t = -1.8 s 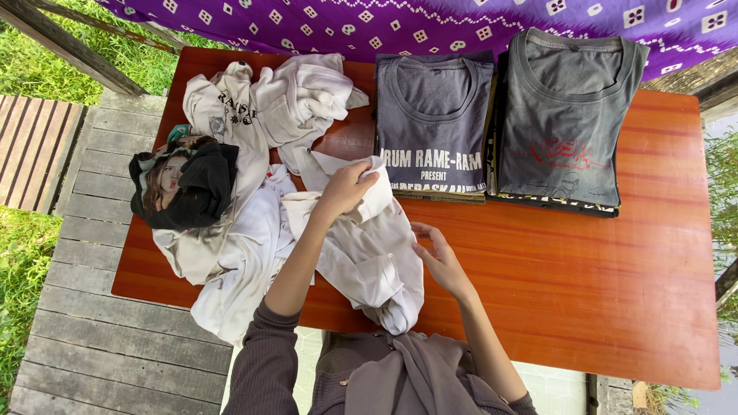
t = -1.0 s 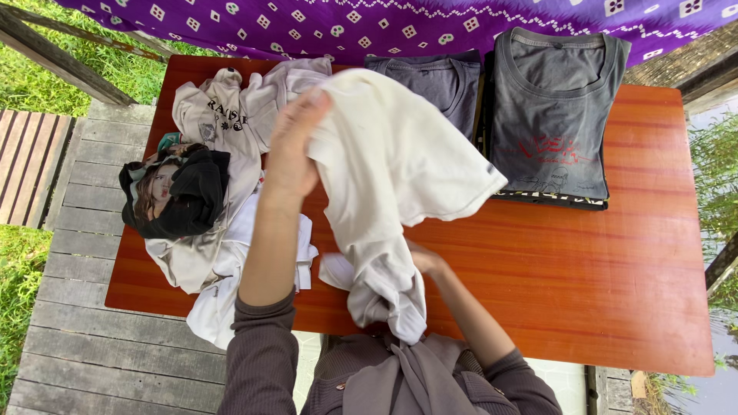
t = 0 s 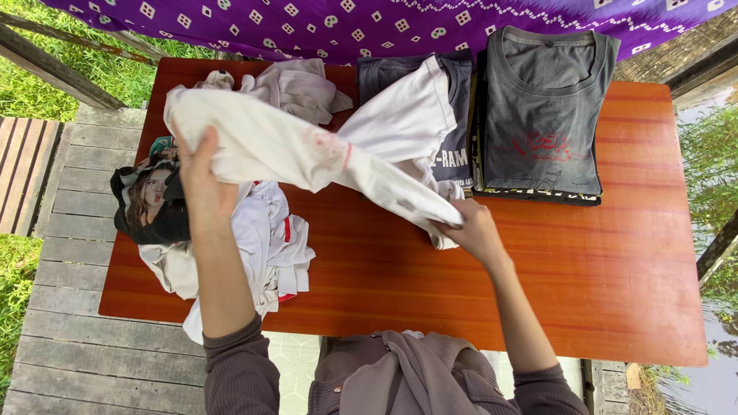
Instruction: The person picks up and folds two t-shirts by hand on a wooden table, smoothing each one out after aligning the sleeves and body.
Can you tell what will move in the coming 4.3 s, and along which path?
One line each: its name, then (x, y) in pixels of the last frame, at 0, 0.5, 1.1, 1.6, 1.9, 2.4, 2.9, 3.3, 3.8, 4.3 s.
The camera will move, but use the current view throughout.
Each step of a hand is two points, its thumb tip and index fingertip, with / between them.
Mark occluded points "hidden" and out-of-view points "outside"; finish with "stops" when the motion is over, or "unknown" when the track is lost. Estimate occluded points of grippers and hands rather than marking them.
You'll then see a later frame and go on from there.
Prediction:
white t-shirt with red print: (334, 156) (367, 189) (415, 250) (417, 259) (414, 256) (416, 244) (419, 211) (423, 210) (417, 212) (410, 202)
left hand: (212, 131)/(183, 99) (144, 146)/(128, 125) (251, 276)/(262, 262) (342, 168)/(323, 141) (338, 174)/(334, 167) (249, 165)/(249, 160) (299, 166)/(285, 135) (297, 210)/(292, 204) (300, 231)/(285, 198) (241, 217)/(236, 195)
right hand: (440, 225)/(444, 209) (602, 206)/(599, 196) (576, 311)/(568, 301) (548, 233)/(555, 216) (537, 263)/(552, 254) (632, 241)/(632, 237) (602, 180)/(606, 168) (531, 236)/(538, 206) (522, 235)/(530, 218) (588, 212)/(594, 213)

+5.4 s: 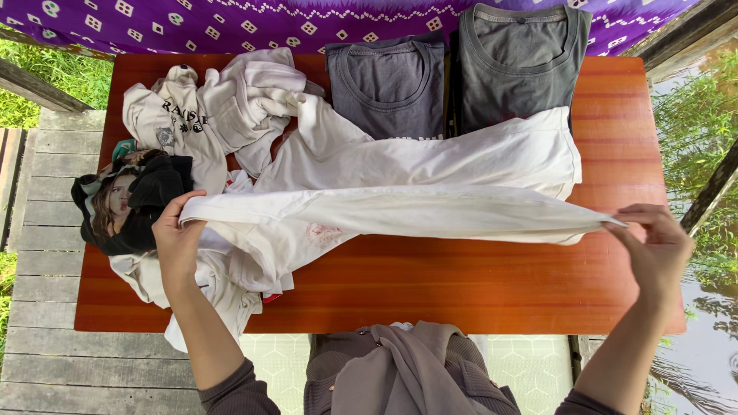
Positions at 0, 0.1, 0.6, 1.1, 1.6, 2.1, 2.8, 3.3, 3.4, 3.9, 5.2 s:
white t-shirt with red print: (398, 198) (399, 197) (400, 197) (398, 193) (414, 211) (413, 204) (414, 183) (400, 16) (401, 20) (422, 184) (421, 196)
left hand: (211, 212)/(201, 193) (208, 214)/(198, 195) (207, 207)/(201, 193) (168, 200)/(164, 198) (200, 204)/(209, 190) (280, 235)/(269, 239) (224, 151)/(232, 157) outside (28, 23)/(29, 18) (253, 239)/(258, 242) (256, 254)/(252, 261)
right hand: (608, 226)/(619, 221) (636, 227)/(647, 224) (584, 214)/(588, 209) (665, 204)/(673, 199) (671, 218)/(628, 207) (571, 233)/(556, 234) (607, 175)/(595, 175) outside/(727, 98) outside/(720, 108) (609, 208)/(593, 214) (597, 222)/(600, 244)

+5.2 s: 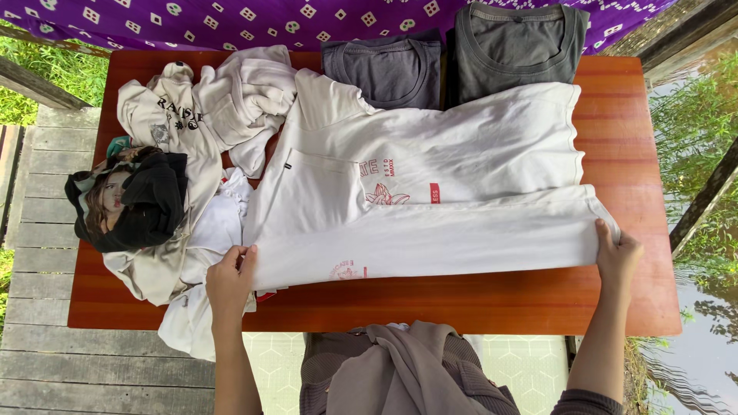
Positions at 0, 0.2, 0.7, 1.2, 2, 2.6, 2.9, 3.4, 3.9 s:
white t-shirt with red print: (421, 194) (423, 196) (420, 196) (429, 192) (425, 190) (424, 191) (428, 191) (440, 189) (436, 191)
left hand: (255, 250)/(251, 257) (264, 260)/(258, 268) (258, 229)/(258, 223) (315, 182)/(306, 177) (283, 255)/(273, 252) (273, 274)/(266, 271) (296, 220)/(285, 207) (313, 161)/(308, 157) (303, 187)/(303, 182)
right hand: (597, 221)/(600, 243) (602, 227)/(606, 243) (525, 215)/(543, 205) (424, 226)/(430, 210) (574, 236)/(595, 231) (596, 239)/(608, 245) (507, 210)/(520, 203) (373, 190)/(380, 177) (386, 201)/(387, 192)

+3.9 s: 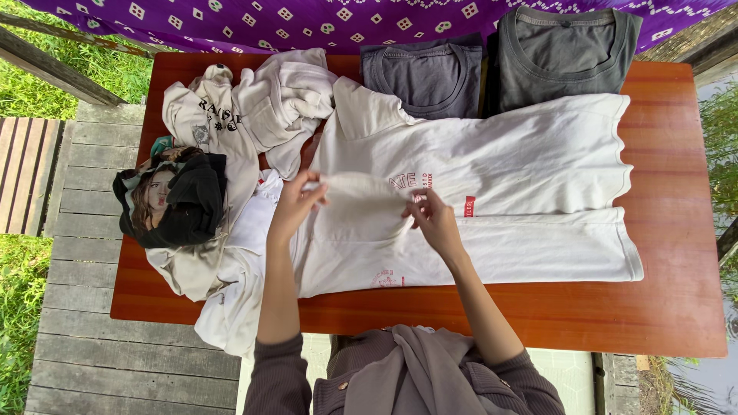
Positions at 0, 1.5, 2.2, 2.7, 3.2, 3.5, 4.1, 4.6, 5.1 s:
white t-shirt with red print: (459, 198) (458, 201) (457, 202) (457, 202) (456, 202) (454, 203) (453, 203) (451, 203) (443, 197)
left hand: (325, 191)/(325, 186) (338, 241)/(331, 219) (336, 247)/(324, 213) (344, 247)/(324, 216) (385, 246)/(373, 220) (326, 231)/(311, 211) (302, 282)/(293, 287) (296, 278)/(287, 285) (352, 235)/(341, 212)
right hand: (408, 207)/(409, 198) (411, 241)/(412, 217) (406, 249)/(409, 216) (411, 242)/(422, 210) (389, 253)/(393, 222) (388, 252)/(392, 221) (387, 253)/(390, 223) (399, 254)/(400, 228) (616, 252)/(640, 249)

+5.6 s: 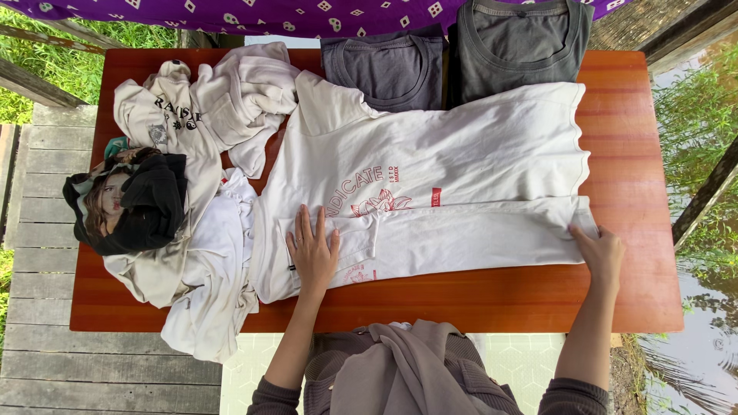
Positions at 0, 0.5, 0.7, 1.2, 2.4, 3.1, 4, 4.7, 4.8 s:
white t-shirt with red print: (421, 191) (427, 193) (430, 201) (431, 217) (434, 214) (435, 216) (431, 250) stops
left hand: (336, 231)/(320, 207) (337, 233)/(321, 209) (339, 240)/(324, 214) (333, 220)/(318, 199) (310, 88)/(306, 90) (295, 125)/(276, 128) (306, 209)/(279, 191) (298, 214)/(286, 214) (298, 213)/(286, 214)
right hand: (571, 227)/(589, 236) (593, 222)/(596, 230) (599, 236)/(605, 240) (600, 237)/(624, 233) (593, 134)/(599, 130) (622, 171)/(616, 165) (553, 223)/(573, 209) (577, 266)/(593, 266) (584, 263)/(585, 263)

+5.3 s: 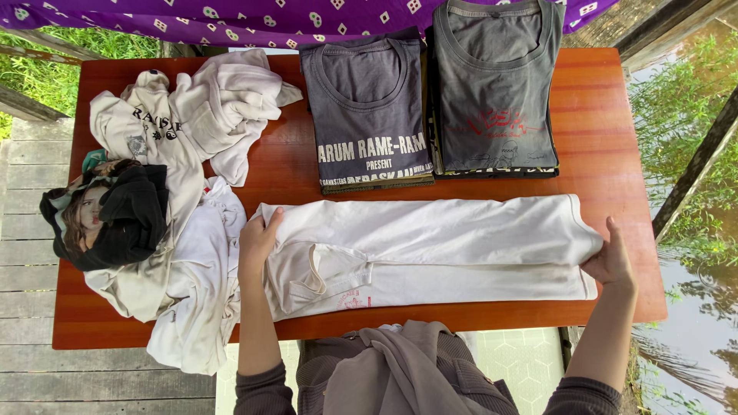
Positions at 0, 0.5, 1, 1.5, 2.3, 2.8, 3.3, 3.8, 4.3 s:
white t-shirt with red print: (421, 252) (418, 248) (422, 244) (420, 243) (417, 236) (421, 238) (431, 238) stops
left hand: (279, 211)/(274, 225) (261, 195)/(267, 203) (266, 195)/(269, 200) (269, 193)/(269, 195) (268, 200)/(254, 192) (288, 265)/(276, 244) (298, 279)/(293, 266) (305, 247)/(296, 241) (293, 239)/(288, 221)
right hand: (594, 225)/(573, 229) (582, 194)/(569, 197) (580, 182)/(565, 185) (582, 178)/(569, 180) (577, 192)/(576, 191) (517, 201)/(524, 191) (350, 253)/(341, 238) (363, 257)/(365, 244) (374, 234)/(373, 225)

